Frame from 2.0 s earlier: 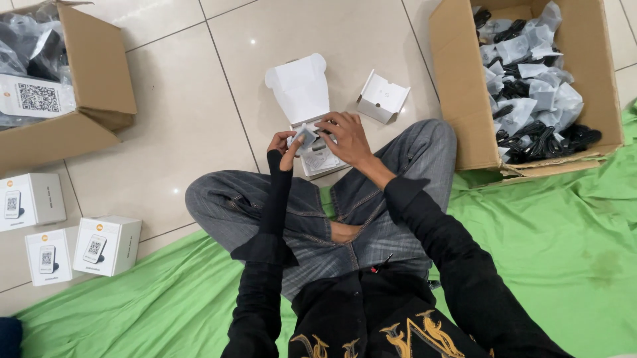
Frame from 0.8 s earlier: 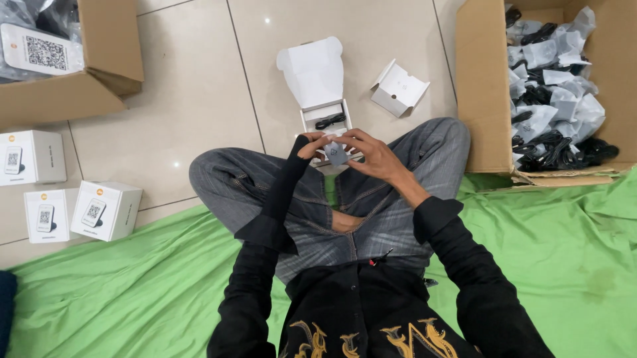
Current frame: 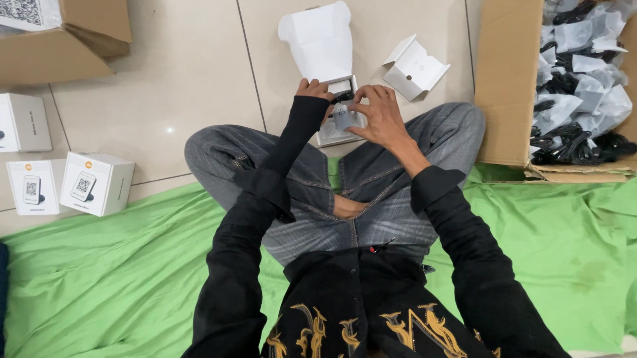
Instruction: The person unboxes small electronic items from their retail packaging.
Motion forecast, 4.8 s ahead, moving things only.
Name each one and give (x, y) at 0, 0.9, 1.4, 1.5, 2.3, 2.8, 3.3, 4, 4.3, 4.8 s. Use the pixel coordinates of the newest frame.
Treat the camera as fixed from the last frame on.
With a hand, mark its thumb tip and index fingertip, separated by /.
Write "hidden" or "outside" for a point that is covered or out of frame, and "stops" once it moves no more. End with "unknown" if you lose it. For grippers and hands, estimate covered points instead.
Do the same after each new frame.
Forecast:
white cardboard insert: (415, 69) (415, 69) (415, 69) (415, 69) (415, 69) (415, 69) (415, 69) (361, 77) (332, 85) (333, 92)
adapter in translucent bag: (344, 118) (334, 111) (335, 110) (336, 109) (333, 106) (335, 104) (335, 102) hidden hidden hidden
coiled black cable: (341, 96) hidden hidden hidden hidden hidden (353, 115) (353, 115) hidden hidden
left hand: (331, 107)/(331, 99) (334, 136)/(328, 82) (331, 124)/(333, 79) (331, 122)/(332, 77) (333, 121)/(332, 75) (327, 114)/(334, 71) (329, 113)/(338, 67) (321, 110)/(309, 51) (312, 114)/(306, 65) (319, 110)/(287, 61)
right hand: (350, 133)/(350, 111) (338, 126)/(340, 110) (337, 120)/(340, 99) (338, 121)/(340, 103) (340, 115)/(339, 95) (338, 115)/(340, 101) (352, 108)/(354, 87) (386, 96)/(390, 47) (358, 107)/(345, 57) (351, 96)/(360, 56)

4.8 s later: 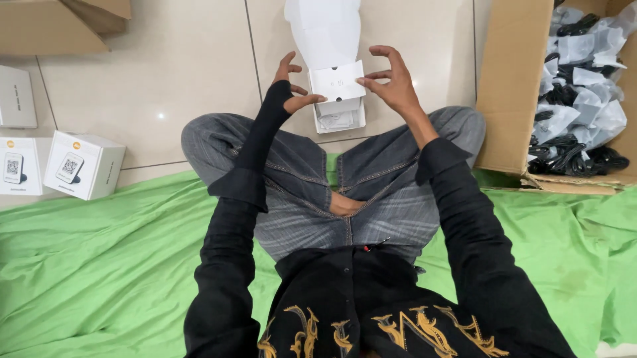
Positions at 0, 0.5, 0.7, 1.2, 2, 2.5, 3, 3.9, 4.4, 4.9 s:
white retail box with QR picture: (337, 101) (340, 100) (339, 101) (340, 96) (344, 95) (345, 94) (343, 96) (347, 90) (346, 83) (346, 66)
left hand: (322, 100)/(293, 49) (320, 89)/(304, 55) (320, 87)/(305, 55) (323, 102)/(309, 59) (307, 74)/(316, 56) (310, 65)/(317, 63) (320, 78)/(305, 57) (330, 126)/(315, 103) (329, 122)/(309, 75) (328, 104)/(337, 40)
right hand: (355, 88)/(367, 48) (361, 101)/(359, 53) (360, 103)/(354, 58) (356, 97)/(365, 44) (377, 70)/(366, 53) (370, 56)/(357, 57) (363, 72)/(365, 50) (360, 121)/(371, 102) (362, 125)/(373, 78) (350, 108)/(352, 46)

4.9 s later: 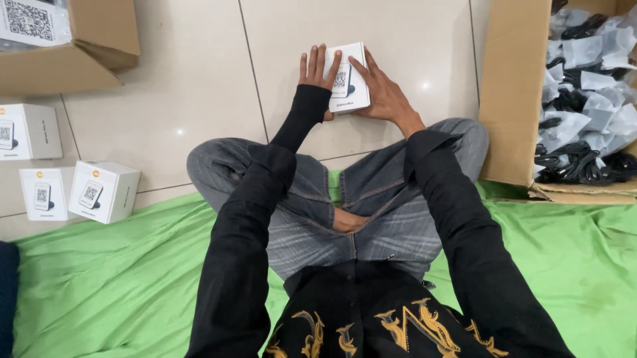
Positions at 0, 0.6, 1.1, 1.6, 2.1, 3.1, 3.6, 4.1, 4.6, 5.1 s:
white retail box with QR picture: (342, 80) (164, 119) (61, 139) stops
white retail box with QR picture: hidden hidden outside outside (368, 91) (346, 115) (337, 111) (328, 107) (329, 106) (334, 112)
white cardboard insert: hidden hidden hidden hidden hidden hidden hidden (328, 106) (331, 100) (341, 82)
left hand: (329, 113)/(335, 50) (202, 134)/(188, 108) (310, 65)/(294, 23) (415, 23)/outside (349, 91)/(319, 58) (343, 152)/(331, 108) (336, 153)/(347, 133) unknown
right hand: (351, 117)/(349, 56) (368, 150)/(357, 136) (389, 113)/(384, 106) (398, 112)/(395, 105) (390, 111)/(397, 90) (359, 131)/(368, 116) (384, 131)/(380, 123) (348, 143)/(348, 126) (342, 113)/(335, 81) (351, 111)/(351, 68)

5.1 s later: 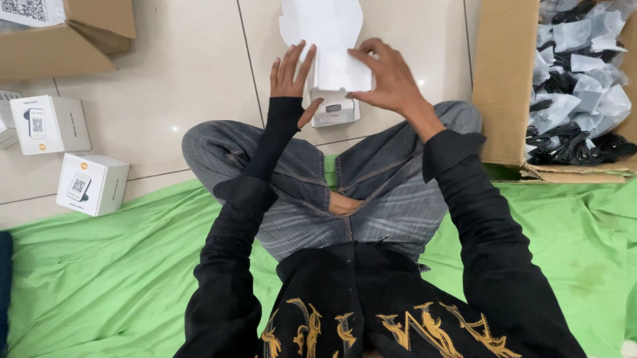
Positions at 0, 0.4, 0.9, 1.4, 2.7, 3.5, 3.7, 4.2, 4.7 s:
white retail box with QR picture: (334, 99) (332, 90) (337, 92) (346, 101) (353, 104) stops
white cardboard insert: (341, 70) (412, 44) (430, 54) stops
coiled black cable: hidden hidden hidden hidden outside outside outside (558, 109) (352, 114)
adapter in translucent bag: hidden hidden hidden hidden hidden (560, 115) (575, 115) (464, 104) (298, 102)
left hand: (320, 98)/(309, 47) (326, 119)/(317, 67) (329, 106)/(320, 69) (357, 106)/(338, 63) (516, 136)/(540, 121) (536, 125)/(543, 119) (555, 125)/(580, 104) (459, 101)/(465, 86) (297, 101)/(292, 87)
right hand: (352, 97)/(351, 53) (399, 63)/(424, 29) (350, 128)/(341, 124) (379, 127)/(377, 113) (613, 146)/(620, 142) (609, 150)/(621, 145) (599, 149)/(609, 143) (542, 115)/(547, 114) (361, 112)/(363, 109)

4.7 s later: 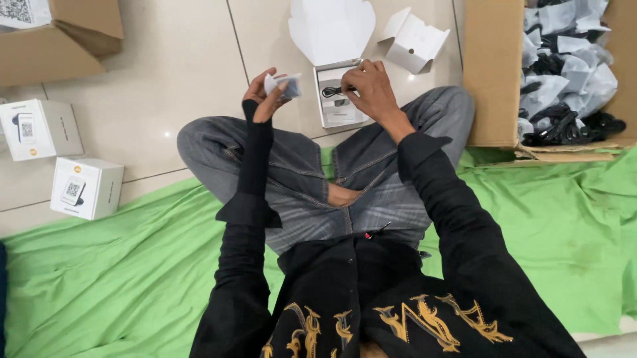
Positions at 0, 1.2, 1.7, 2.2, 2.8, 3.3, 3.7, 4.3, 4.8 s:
white retail box with QR picture: (342, 94) (342, 94) (342, 94) (332, 80) (337, 87) (342, 83) (343, 85) (344, 80) (340, 79)
white cardboard insert: (413, 42) (413, 42) (413, 42) (413, 42) (413, 42) (413, 42) (413, 42) (412, 25) (374, 41)
coiled black cable: (334, 92) (343, 65) stops
adapter in translucent bag: (283, 87) (342, 107) (346, 111) (342, 85) (336, 78) stops
left hand: (281, 85)/(276, 71) (344, 83)/(346, 62) (342, 97)/(349, 78) (313, 80)/(318, 46) (332, 99)/(325, 46) (331, 84)/(337, 34) (331, 83)/(338, 33) (339, 88)/(335, 33) (326, 79)/(308, 21)
right hand: (346, 93)/(347, 90) (354, 121)/(345, 95) (352, 126)/(347, 100) (345, 96)/(339, 74) (337, 90)/(336, 68) (343, 84)/(341, 62) (344, 84)/(341, 66) (409, 45)/outside (393, 64)/(402, 2)

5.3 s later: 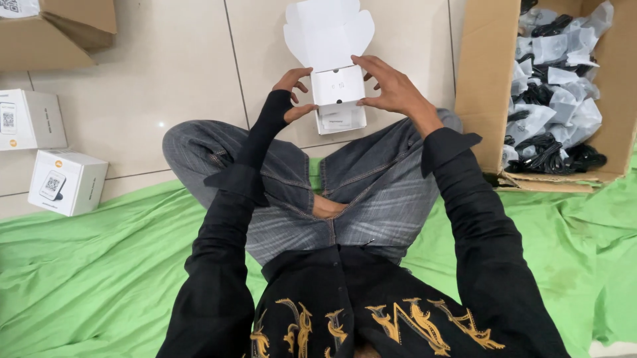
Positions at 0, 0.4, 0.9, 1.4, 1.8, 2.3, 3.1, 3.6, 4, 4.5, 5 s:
white retail box with QR picture: (339, 104) (339, 103) (336, 104) (343, 102) (351, 99) (348, 102) (351, 103) (339, 93) (338, 92) (337, 92) (339, 80)
left hand: (315, 110)/(312, 70) (316, 110)/(311, 72) (321, 106)/(306, 72) (309, 86)/(312, 76) (308, 74)/(316, 70) (317, 72)/(319, 69) (327, 72)/(323, 64) (325, 84)/(310, 65) (321, 107)/(301, 86) (318, 124)/(306, 97) (323, 117)/(308, 68)
right hand: (359, 109)/(352, 58) (361, 105)/(351, 57) (351, 98)/(368, 56) (372, 82)/(371, 69) (374, 105)/(379, 59) (386, 106)/(373, 68) (382, 77)/(375, 70) (353, 81)/(363, 56) (356, 106)/(366, 89) (352, 126)/(362, 97) (358, 121)/(366, 74)

